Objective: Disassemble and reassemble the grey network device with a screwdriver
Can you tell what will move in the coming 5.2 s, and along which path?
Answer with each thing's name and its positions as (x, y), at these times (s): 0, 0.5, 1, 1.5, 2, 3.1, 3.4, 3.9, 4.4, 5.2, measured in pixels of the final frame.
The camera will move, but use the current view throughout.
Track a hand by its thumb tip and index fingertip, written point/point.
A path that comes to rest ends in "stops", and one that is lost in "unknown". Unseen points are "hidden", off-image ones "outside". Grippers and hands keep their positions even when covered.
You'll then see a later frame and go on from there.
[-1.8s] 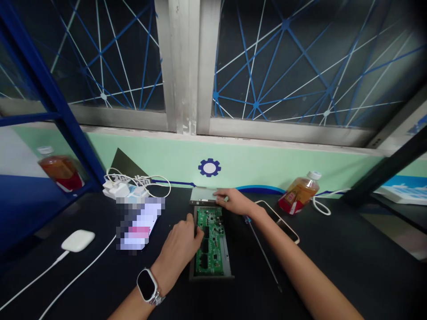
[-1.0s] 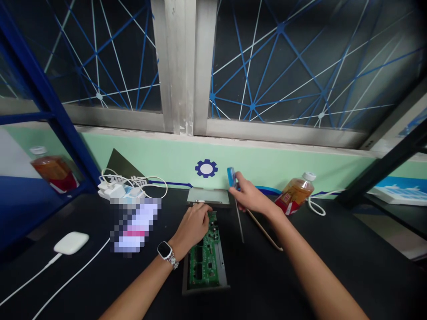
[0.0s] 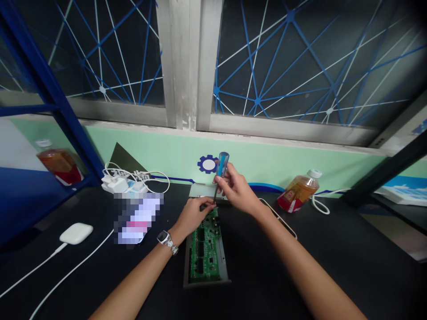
right hand: (218, 180)/(217, 170) (213, 177)/(228, 184) (213, 177)/(223, 186) (215, 179)/(218, 187) (213, 178)/(226, 186) (214, 189)/(216, 191) stops

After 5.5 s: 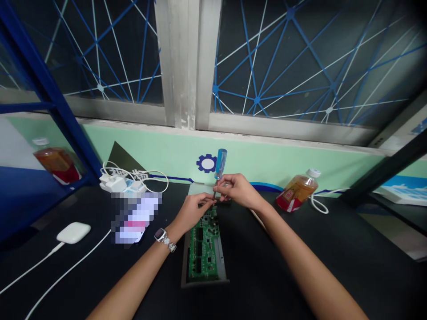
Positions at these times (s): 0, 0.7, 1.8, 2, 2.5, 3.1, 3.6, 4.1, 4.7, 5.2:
blue-handled screwdriver: (218, 178) (217, 177) (216, 178) (214, 179) (217, 178) (215, 177) (251, 192) (254, 212) (253, 214) (248, 214)
left hand: (214, 202)/(219, 202) (214, 202)/(218, 201) (215, 201)/(217, 201) (216, 201)/(218, 204) (212, 202)/(215, 200) (212, 202)/(215, 200) (203, 217)/(206, 215) (209, 224)/(211, 224) stops
right hand: (213, 190)/(217, 190) (213, 191)/(217, 190) (212, 192)/(212, 190) (208, 194)/(209, 193) (212, 191)/(212, 191) (212, 192)/(213, 194) (236, 199)/(243, 197) (240, 213)/(249, 213) (242, 213)/(250, 214) (239, 214)/(245, 213)

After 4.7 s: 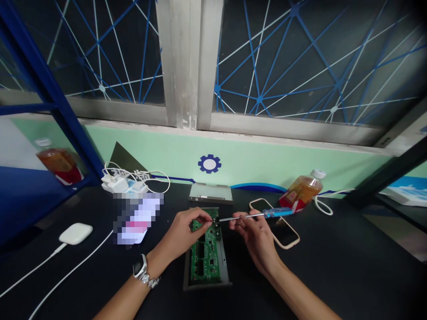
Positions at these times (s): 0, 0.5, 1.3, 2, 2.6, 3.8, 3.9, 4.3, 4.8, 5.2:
blue-handled screwdriver: (257, 216) (252, 216) (257, 214) (231, 180) (214, 179) stops
open grey network device with green circuit board: (206, 246) (206, 246) (206, 246) (223, 251) stops
small screw: (218, 220) (217, 220) (174, 224) (174, 224) (174, 224) hidden hidden hidden hidden hidden
left hand: (210, 223)/(211, 223) (210, 225)/(213, 224) (172, 214)/(175, 212) (202, 222)/(213, 213) (202, 219)/(209, 211) (209, 205)/(215, 203) (209, 205)/(215, 204) (209, 209)/(214, 203) (208, 223)/(212, 206) (209, 205)/(215, 201)
right hand: (246, 215)/(253, 216) (242, 216)/(248, 214) (245, 215)/(252, 214) (221, 190)/(222, 196) (207, 189)/(208, 195) (206, 190)/(208, 189) (206, 186)/(213, 186) (203, 182)/(219, 189) (202, 183)/(210, 188) (203, 183)/(208, 182)

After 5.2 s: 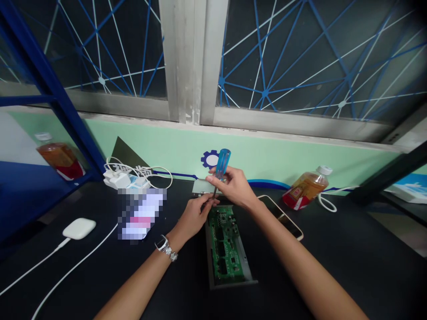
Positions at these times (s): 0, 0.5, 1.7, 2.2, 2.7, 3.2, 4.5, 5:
right hand: (208, 179)/(212, 177) (208, 178)/(217, 181) (214, 180)/(219, 183) (212, 181)/(218, 185) (210, 191)/(213, 192) (211, 191)/(213, 192) (213, 193)/(210, 192) (210, 194)/(213, 193)

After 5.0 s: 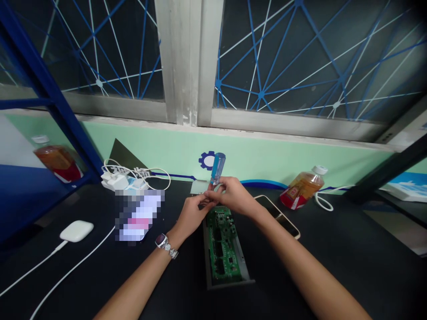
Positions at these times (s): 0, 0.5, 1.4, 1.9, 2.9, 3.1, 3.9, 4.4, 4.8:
blue-handled screwdriver: (215, 180) (210, 179) (210, 178) (252, 185) (257, 212) (257, 213) (258, 212) (267, 211) (261, 212)
small screw: hidden hidden hidden (217, 211) (222, 218) (222, 219) (222, 217) (203, 219) (190, 220)
left hand: (215, 203)/(218, 200) (210, 204)/(213, 200) (209, 203)/(211, 202) (203, 206)/(208, 206) (217, 221)/(220, 220) (215, 222)/(218, 220) (216, 219)/(219, 221) (200, 208)/(202, 210) (172, 216)/(174, 219)
right hand: (207, 195)/(210, 194) (206, 196)/(206, 195) (209, 194)/(209, 197) (240, 191)/(242, 192) (246, 213)/(254, 214) (245, 214)/(254, 214) (248, 211)/(251, 213) (253, 208)/(256, 210) (249, 212)/(252, 213)

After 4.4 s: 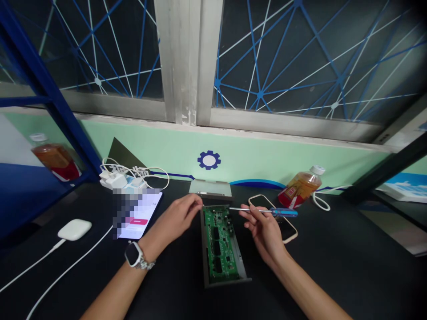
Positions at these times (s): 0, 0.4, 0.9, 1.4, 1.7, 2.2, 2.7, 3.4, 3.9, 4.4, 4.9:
blue-handled screwdriver: (264, 211) (258, 212) (257, 211) (255, 212) (256, 212) (260, 209) (273, 206) (280, 201) (235, 163) (222, 175) (222, 175)
open grey network device with green circuit board: (222, 244) (222, 244) (222, 244) (222, 244) (222, 244) (222, 244) (236, 245) (213, 246) stops
small screw: (201, 218) (188, 218) (174, 219) stops
left hand: (198, 207)/(200, 209) (170, 215)/(172, 217) (163, 211)/(168, 212) (176, 217)/(178, 216) (175, 220)/(178, 220) (188, 218)/(198, 213) (226, 260)/(227, 234) (223, 211)/(227, 209) (204, 205)/(213, 205) stops
right hand: (250, 207)/(253, 210) (246, 211)/(249, 212) (246, 211)/(249, 213) (245, 211)/(248, 214) (245, 211)/(248, 214) (250, 209)/(252, 212) (263, 203)/(265, 206) (269, 198)/(270, 201) (225, 168)/(226, 176) (214, 183)/(215, 193) (215, 183)/(214, 193)

